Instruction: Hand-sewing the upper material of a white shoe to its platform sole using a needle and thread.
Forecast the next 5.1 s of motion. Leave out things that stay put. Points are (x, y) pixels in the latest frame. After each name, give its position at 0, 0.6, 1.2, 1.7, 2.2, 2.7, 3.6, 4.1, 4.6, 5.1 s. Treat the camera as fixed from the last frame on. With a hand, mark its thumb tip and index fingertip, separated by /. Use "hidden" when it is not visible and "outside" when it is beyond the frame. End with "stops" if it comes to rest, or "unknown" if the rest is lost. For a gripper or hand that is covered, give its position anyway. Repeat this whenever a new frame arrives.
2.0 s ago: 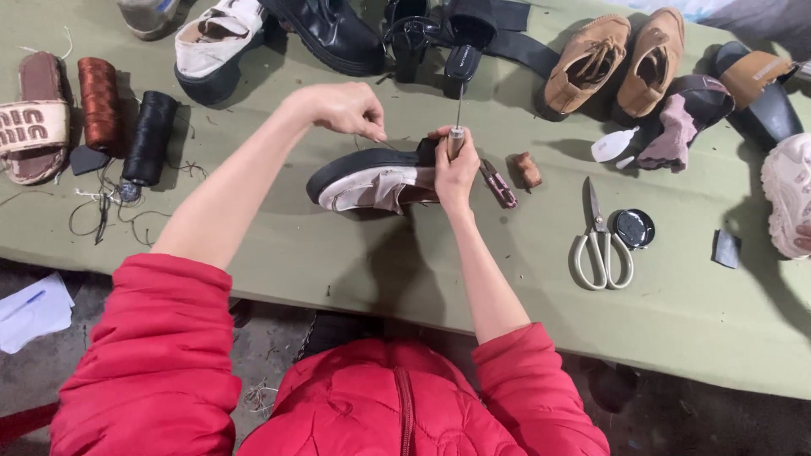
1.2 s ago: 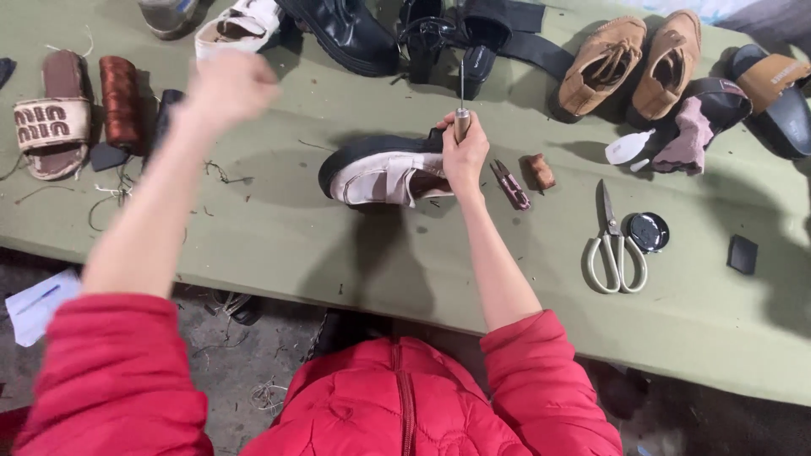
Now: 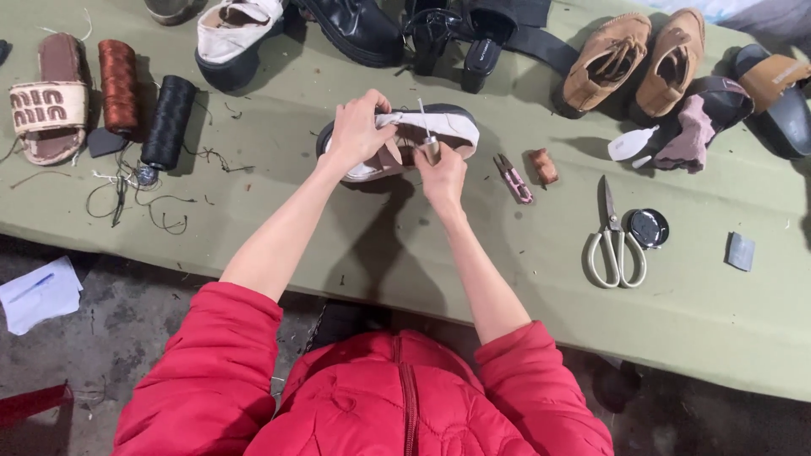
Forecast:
wooden-handled sewing awl: (430, 141) (450, 137) (419, 152) (416, 143) (416, 143) (415, 143) (409, 145) (414, 159) (416, 173) (422, 158)
left hand: (392, 130)/(386, 114) (393, 124)/(385, 113) (392, 121)/(385, 113) (393, 121)/(387, 114) (393, 122)/(386, 114) (392, 123)/(385, 114) (396, 126)/(387, 115) (395, 139)/(390, 121) (403, 150)/(410, 128) (399, 137)/(403, 124)
right hand: (418, 155)/(424, 159) (443, 149)/(448, 154) (423, 171)/(424, 154) (419, 155)/(422, 139) (420, 158)/(423, 144) (420, 157)/(423, 142) (417, 153)/(421, 154) (413, 166)/(418, 168) (411, 181)/(420, 187) (421, 161)/(434, 145)

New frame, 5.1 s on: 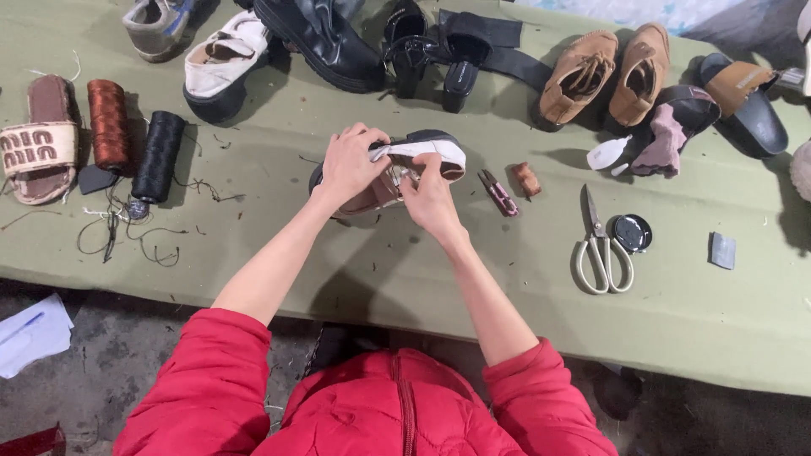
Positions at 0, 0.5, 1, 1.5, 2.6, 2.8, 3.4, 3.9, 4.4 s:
wooden-handled sewing awl: (407, 179) (385, 152) (384, 144) (381, 149) (384, 155) (399, 172) (411, 194) stops
left hand: (384, 159)/(386, 146) (376, 147)/(374, 142) (376, 148)/(374, 142) (374, 145)/(370, 146) (376, 149)/(374, 144) (384, 150)/(385, 144) (404, 167)/(410, 158) (404, 168)/(406, 161) (401, 171)/(400, 143)
right hand: (405, 181)/(417, 165) (392, 154)/(401, 148) (397, 149)/(400, 141) (387, 160)/(392, 151) (383, 162)/(394, 154) (395, 181)/(404, 167) (406, 195)/(414, 190) (406, 193)/(412, 191) (404, 195)/(417, 186)

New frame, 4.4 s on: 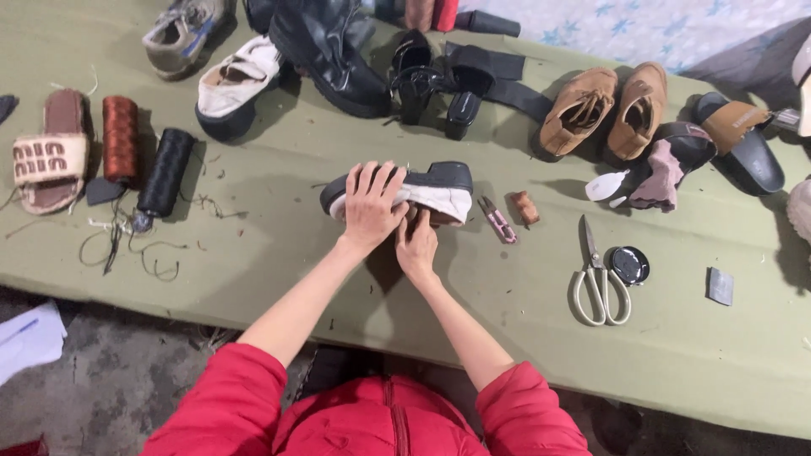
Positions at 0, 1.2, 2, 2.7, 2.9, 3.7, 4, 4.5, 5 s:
left hand: (402, 196)/(402, 170) (405, 207)/(401, 179) (408, 162)/(410, 163) (403, 167)/(403, 165) (400, 167)/(400, 164) (401, 130)/(399, 139) (387, 116)/(386, 127) (418, 194)/(412, 159) (390, 212)/(405, 164)

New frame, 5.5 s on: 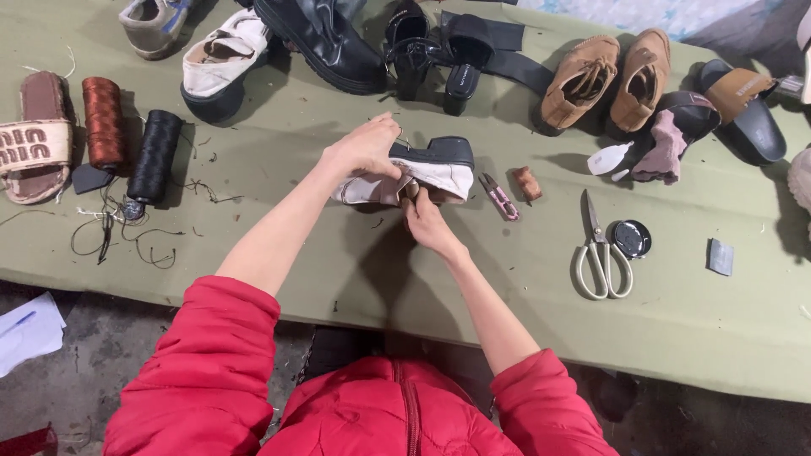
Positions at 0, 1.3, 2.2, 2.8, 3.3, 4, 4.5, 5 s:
left hand: (396, 185)/(392, 146) (403, 141)/(397, 140) (389, 129)/(396, 141) (399, 169)/(409, 137) (345, 112)/(327, 90) (402, 143)/(404, 144) (400, 143)/(401, 143) (400, 139)/(398, 141)

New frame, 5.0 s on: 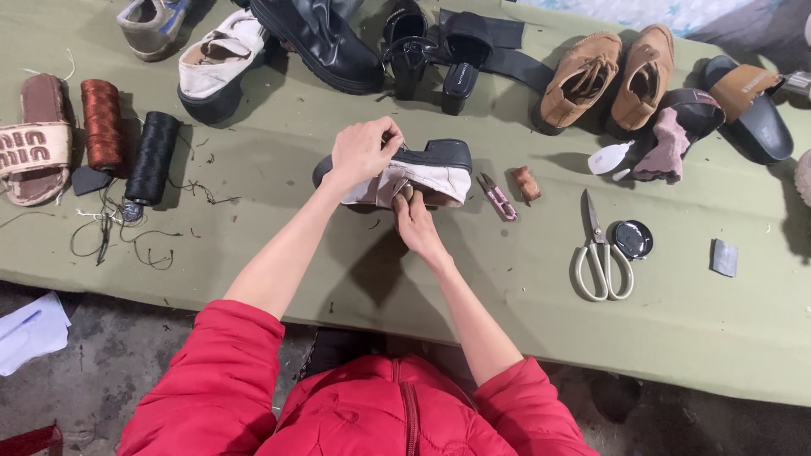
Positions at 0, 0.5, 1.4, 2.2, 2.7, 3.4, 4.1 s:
right hand: (400, 196)/(403, 206) (400, 202)/(415, 206) (396, 203)/(403, 217) (393, 205)/(396, 210) (400, 210)/(416, 215) (391, 205)/(392, 218) (394, 209)/(391, 220)

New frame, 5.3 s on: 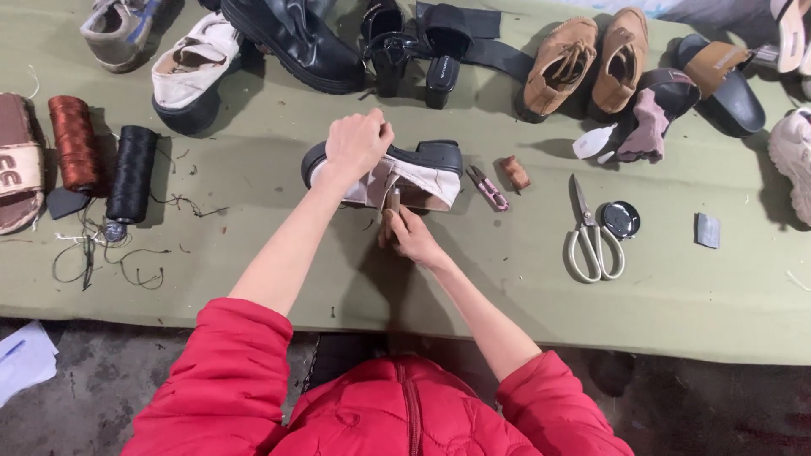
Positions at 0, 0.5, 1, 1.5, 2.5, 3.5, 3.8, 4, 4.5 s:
white loafer with black platform sole: (384, 176) (384, 174) (385, 174) (384, 174) (379, 159) (375, 159) stops
wooden-handled sewing awl: (393, 199) (400, 198) (397, 198) (398, 200) (408, 171) (390, 155) (397, 164) (390, 169) (399, 186)
dark sewing thread: hidden (371, 93) (361, 99) (362, 101) (385, 149) (379, 162) (383, 155) (381, 160) (384, 167)
left hand: (387, 127)/(376, 133) (379, 115)/(373, 110) (371, 120)/(372, 92) (369, 123)/(371, 88) (388, 166)/(373, 143) (369, 143)/(367, 136) (366, 144)/(363, 137) (368, 148)/(364, 140) (361, 145)/(356, 137)
right hand: (384, 211)/(383, 229) (392, 215)/(410, 220) (391, 210)/(394, 228) (396, 212)/(392, 230) (411, 188)/(421, 179) (390, 166)/(396, 158) (392, 165)/(396, 168) (388, 187)/(392, 180) (399, 195)/(404, 185)

